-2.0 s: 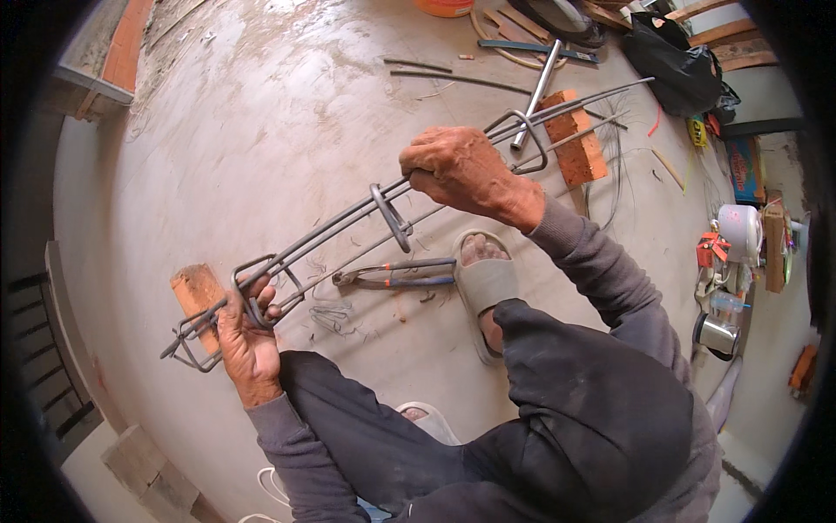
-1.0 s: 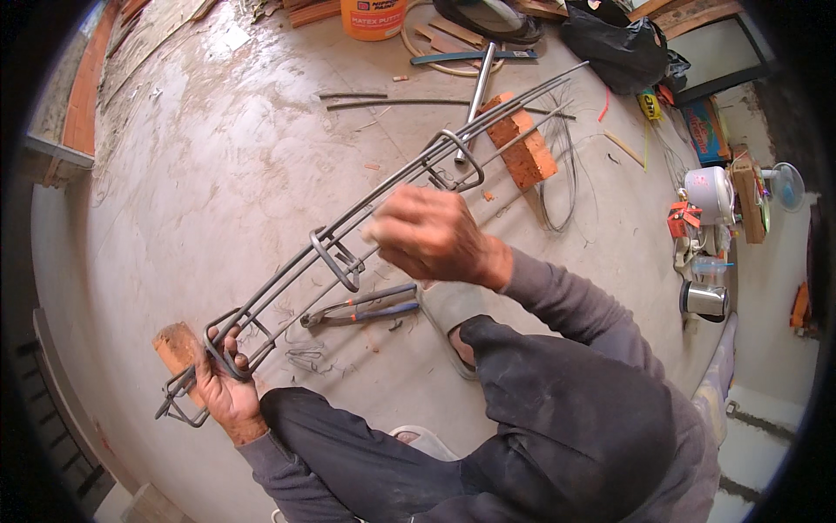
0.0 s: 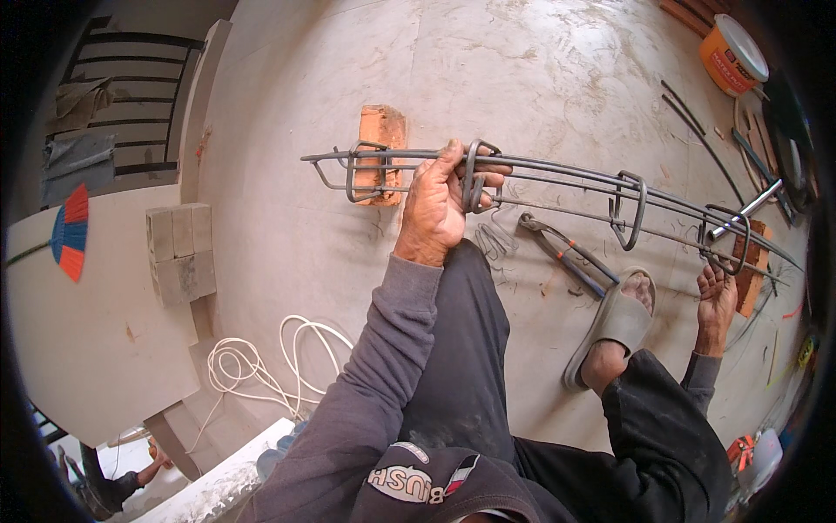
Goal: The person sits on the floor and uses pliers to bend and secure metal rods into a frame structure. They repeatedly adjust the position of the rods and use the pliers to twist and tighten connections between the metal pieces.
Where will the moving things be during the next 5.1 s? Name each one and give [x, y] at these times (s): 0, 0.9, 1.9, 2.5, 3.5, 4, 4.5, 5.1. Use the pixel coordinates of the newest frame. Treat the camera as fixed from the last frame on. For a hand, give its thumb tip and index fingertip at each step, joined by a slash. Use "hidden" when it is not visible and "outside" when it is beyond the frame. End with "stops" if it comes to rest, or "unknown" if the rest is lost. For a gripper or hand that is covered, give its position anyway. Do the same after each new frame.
left hand: [451, 142]/[482, 149] [461, 138]/[483, 144] [310, 173]/[320, 180] [347, 161]/[346, 167] [317, 168]/[320, 172] [301, 166]/[310, 171] [306, 168]/[316, 174] [321, 181]/[333, 176]
right hand: [728, 269]/[723, 258] [693, 283]/[685, 282] [636, 300]/[628, 293] [615, 281]/[609, 273] [654, 268]/[650, 254] [706, 236]/[704, 206] [697, 220]/[698, 215] [697, 220]/[698, 219]

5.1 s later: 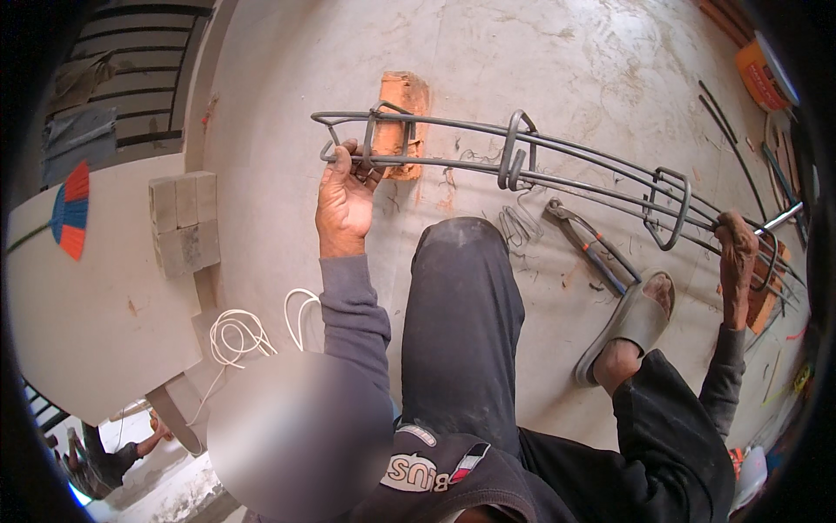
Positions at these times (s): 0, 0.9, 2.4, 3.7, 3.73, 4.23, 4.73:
steel rebar frame with rectangular stirrups: [602, 178] [598, 189] [576, 179] [575, 175] [574, 175] [589, 178] [586, 177]
right hand: [721, 226]/[722, 225] [709, 248]/[704, 230] [759, 255]/[761, 252] [751, 265]/[753, 264] [749, 265]/[751, 264] [761, 303]/[774, 299] [750, 292]/[763, 295]

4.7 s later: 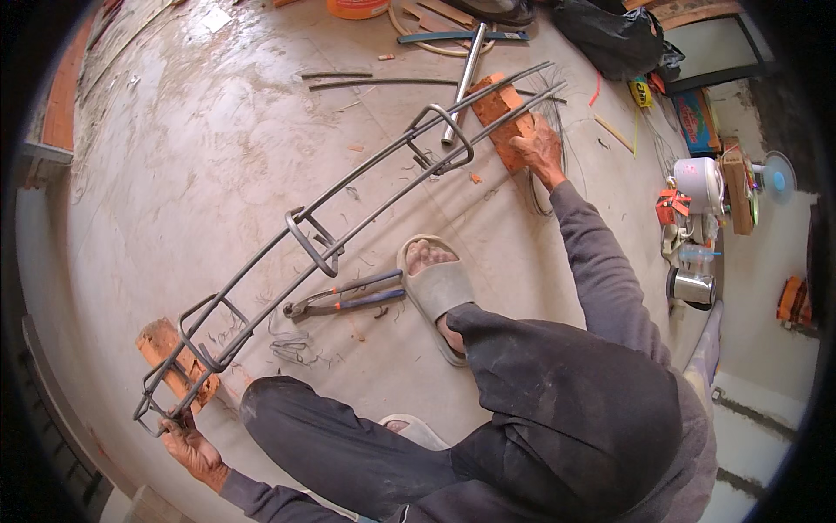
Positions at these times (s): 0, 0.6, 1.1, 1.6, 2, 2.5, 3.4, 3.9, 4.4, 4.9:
steel rebar frame with rectangular stirrups: [297, 256] [296, 258] [293, 252] [279, 263] [283, 263] [280, 266] [282, 267] [285, 263] [266, 280] [287, 266]
right hand: [513, 140]/[527, 123] [517, 140]/[532, 119] [537, 132]/[536, 116] [536, 124]/[543, 104] [536, 126]/[543, 106] [533, 127]/[545, 103] [532, 128]/[536, 110] [541, 120]/[545, 106] [407, 138]/[382, 130] [379, 160]/[374, 155]

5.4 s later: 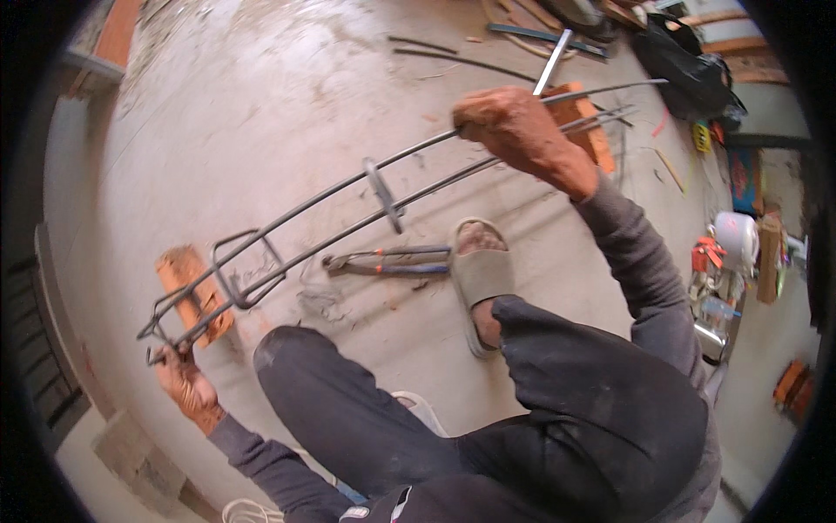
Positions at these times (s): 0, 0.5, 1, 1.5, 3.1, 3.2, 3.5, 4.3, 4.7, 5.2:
steel rebar frame with rectangular stirrups: [347, 211] [354, 205] [355, 204] [352, 210] [340, 216] [341, 216] [339, 217] [319, 222] stops
left hand: [167, 348]/[167, 345] [164, 349]/[165, 345] [166, 349]/[165, 345] [169, 347]/[167, 343] [181, 340]/[188, 336] [182, 336]/[189, 332] [188, 327]/[197, 329] [246, 367]/[233, 370] [289, 356]/[268, 360] [285, 349]/[260, 353]
right hand: [469, 125]/[473, 123] [461, 120]/[465, 124] [461, 124]/[459, 123] [457, 129]/[458, 130] [447, 267]/[440, 260] [449, 266]/[442, 259] [451, 260]/[443, 255] [632, 157]/[614, 136] [557, 480]/[519, 492] [573, 406]/[527, 396]

